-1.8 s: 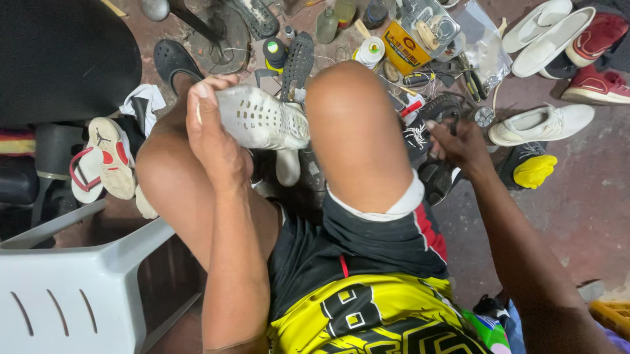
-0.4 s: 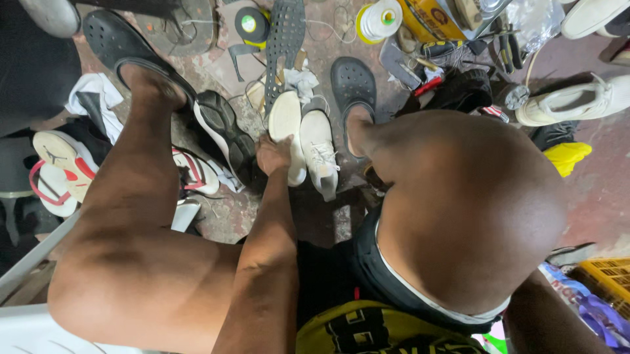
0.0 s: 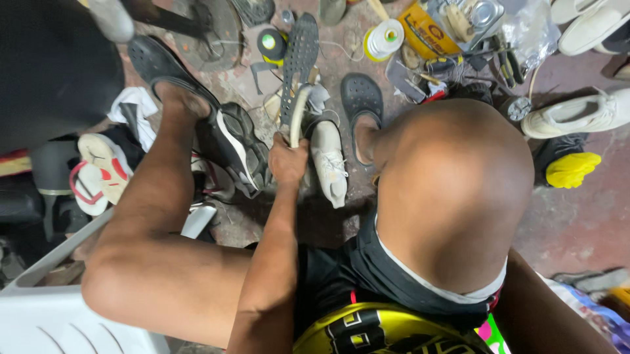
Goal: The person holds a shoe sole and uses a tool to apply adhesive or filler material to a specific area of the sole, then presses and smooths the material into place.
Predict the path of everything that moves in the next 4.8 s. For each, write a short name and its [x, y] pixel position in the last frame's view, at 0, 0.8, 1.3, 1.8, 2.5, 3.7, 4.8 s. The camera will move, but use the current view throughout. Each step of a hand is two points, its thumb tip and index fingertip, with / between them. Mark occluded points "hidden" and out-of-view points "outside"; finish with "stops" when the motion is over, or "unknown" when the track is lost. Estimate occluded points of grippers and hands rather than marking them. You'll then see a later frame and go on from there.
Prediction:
cream foam shoe sole: [298, 116] [225, 167] [231, 206] [283, 305] [413, 236] [328, 200] [256, 182]
gray perforated rubber outsole: hidden [262, 204] [256, 231] [237, 253] [209, 285] hidden hidden
left hand: [304, 142]/[287, 142] [184, 174]/[216, 131] [257, 249]/[249, 219] [254, 268]/[235, 233] [192, 288]/[189, 263] [303, 233]/[303, 205] [275, 236]/[274, 201]
right hand: [438, 156]/[439, 163] [578, 269]/[589, 178] [315, 320]/[296, 218] outside/[284, 254] [512, 323]/[415, 251] [399, 238]/[325, 227] [299, 283]/[303, 223]

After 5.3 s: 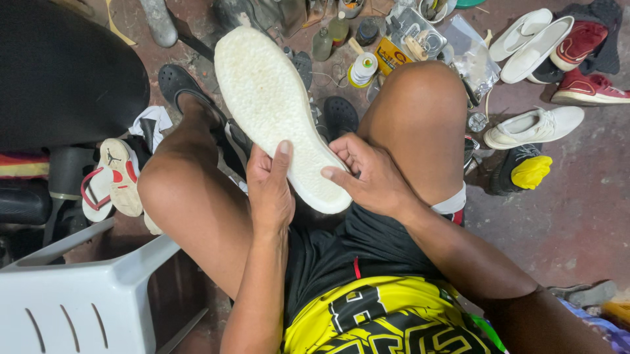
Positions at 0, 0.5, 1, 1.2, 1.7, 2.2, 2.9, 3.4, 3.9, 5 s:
cream foam shoe sole: [280, 120] [243, 166] [234, 169] [233, 169] [243, 167] [273, 167] [281, 163] [275, 158] [270, 157] [255, 149]
left hand: [287, 147]/[287, 128] [255, 151]/[272, 150] [256, 152]/[273, 148] [261, 154]/[274, 151] [266, 154]/[282, 147] [292, 157]/[308, 160] [269, 162]/[300, 128] [265, 164]/[288, 115] [254, 161]/[280, 116] [235, 144]/[260, 114]
right hand: [326, 172]/[330, 157] [318, 220]/[311, 185] [298, 239]/[280, 194] [292, 236]/[274, 201] [295, 232]/[280, 197] [283, 199]/[269, 168] [305, 178]/[306, 165] [305, 181]/[304, 171] [310, 177]/[310, 171] [305, 179]/[299, 148]

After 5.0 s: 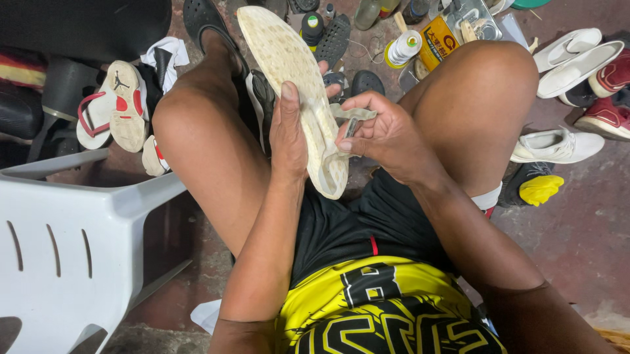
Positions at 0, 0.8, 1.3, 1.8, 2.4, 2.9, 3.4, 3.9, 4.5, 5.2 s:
cream foam shoe sole: [297, 101] [308, 104] [305, 118] [282, 129] [282, 118] [269, 113] [147, 120] [180, 94] [275, 83] [307, 116]
dark metal scissors: hidden hidden hidden hidden [384, 172] hidden hidden hidden [373, 84] [375, 83]
left hand: [283, 90]/[308, 64] [274, 103]/[321, 64] [255, 112]/[313, 69] [285, 121]/[281, 87] [283, 119]/[293, 92] [262, 106]/[264, 68] [134, 136]/[131, 76] [158, 110]/[177, 63] [282, 84]/[276, 76] [292, 98]/[294, 104]
right hand: [344, 145]/[343, 111] [340, 136]/[343, 134] [380, 133]/[399, 100] [462, 141]/[458, 140] [395, 173]/[403, 177] [417, 180]/[425, 176] [440, 190]/[445, 180] [473, 151]/[481, 142] [379, 91]/[389, 82] [360, 97]/[362, 81]

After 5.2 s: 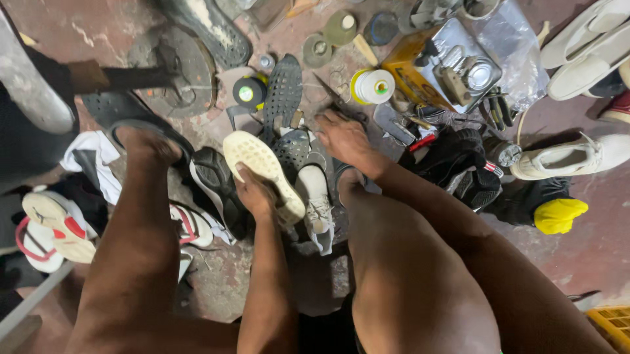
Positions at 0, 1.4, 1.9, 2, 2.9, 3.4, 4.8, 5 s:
cream foam shoe sole: [264, 175] [258, 152] stops
small white rag: hidden [335, 127] [341, 127] [343, 126] [341, 128] [353, 122] [342, 88] [329, 91]
clear glass bottle: [317, 50] [317, 50] [317, 50] [317, 50] [317, 50] [317, 50] [324, 111] [323, 120]
left hand: [237, 166]/[244, 161] [339, 131]/[339, 124] [330, 130]/[334, 126] [334, 132]/[336, 127] [349, 138]/[336, 122] [334, 69]/[308, 29] [340, 127]/[312, 104] [337, 137]/[309, 109]
right hand: [320, 136]/[316, 116] [336, 131]/[333, 117] [346, 125]/[342, 120] [346, 126]/[343, 119] [346, 130]/[341, 127] [358, 123]/[356, 119] [339, 91]/[338, 82] [331, 96]/[328, 85]

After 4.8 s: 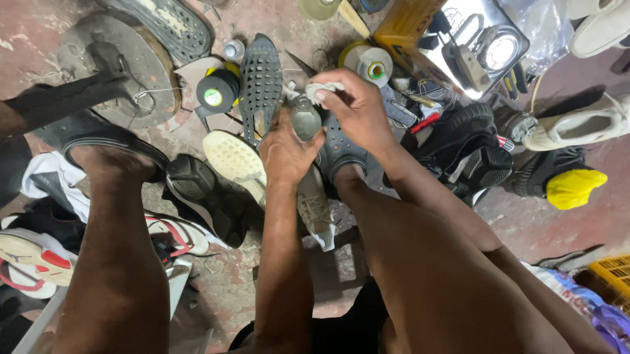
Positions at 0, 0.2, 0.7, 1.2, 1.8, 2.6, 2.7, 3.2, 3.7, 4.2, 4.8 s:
cream foam shoe sole: [239, 165] [239, 165] [239, 165] [239, 165] [239, 165] [239, 165] [239, 165] [227, 176] outside hidden outside
small white rag: [321, 91] [306, 100] [303, 94] [299, 97] [332, 94] [342, 134] [345, 139] [443, 192] hidden outside outside
clear glass bottle: [304, 118] [305, 128] [298, 131] [294, 131] [287, 64] [255, 14] stops
left hand: [326, 132]/[290, 107] [323, 142]/[287, 112] [319, 151]/[293, 135] [315, 152]/[288, 139] [305, 81]/[268, 49] [271, 101]/[255, 96] [231, 149]/[229, 152] [245, 184]/[229, 193] outside unknown
right hand: [318, 97]/[316, 84] [309, 104]/[304, 92] [303, 100]/[297, 91] [300, 97]/[293, 93] [338, 97]/[329, 87] [349, 134]/[341, 128] [352, 139]/[343, 131] [459, 204]/[445, 190] unknown

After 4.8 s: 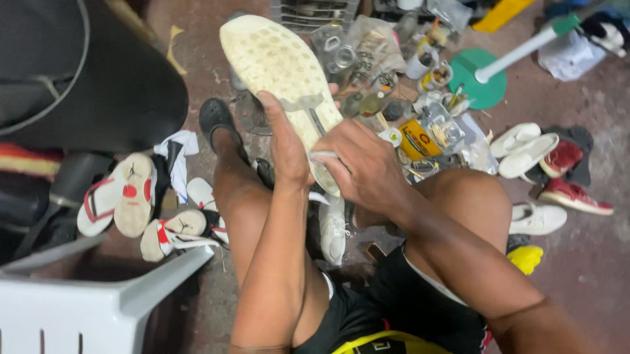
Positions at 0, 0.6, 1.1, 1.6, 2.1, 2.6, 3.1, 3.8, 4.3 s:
cream foam shoe sole: [285, 98] [251, 102] [253, 95] [270, 93] [263, 99] [266, 103] [253, 94] [291, 114] [317, 108]
small white rag: [323, 157] [333, 176] [319, 161] [317, 160] [334, 141] [325, 159] [325, 185] [334, 139] [330, 139]
left hand: [253, 101]/[311, 80] [196, 107]/[267, 68] [215, 105]/[275, 69] [233, 111]/[292, 80] [231, 120]/[287, 85] [234, 118]/[281, 82] [210, 103]/[273, 70] [263, 102]/[298, 87] [302, 110]/[337, 101]
right hand: [322, 165]/[320, 156] [329, 176]/[322, 167] [316, 168]/[313, 158] [317, 171]/[312, 162] [327, 151]/[328, 142] [317, 159]/[317, 149] [323, 187]/[319, 176] [325, 140]/[324, 130] [328, 144]/[325, 133]

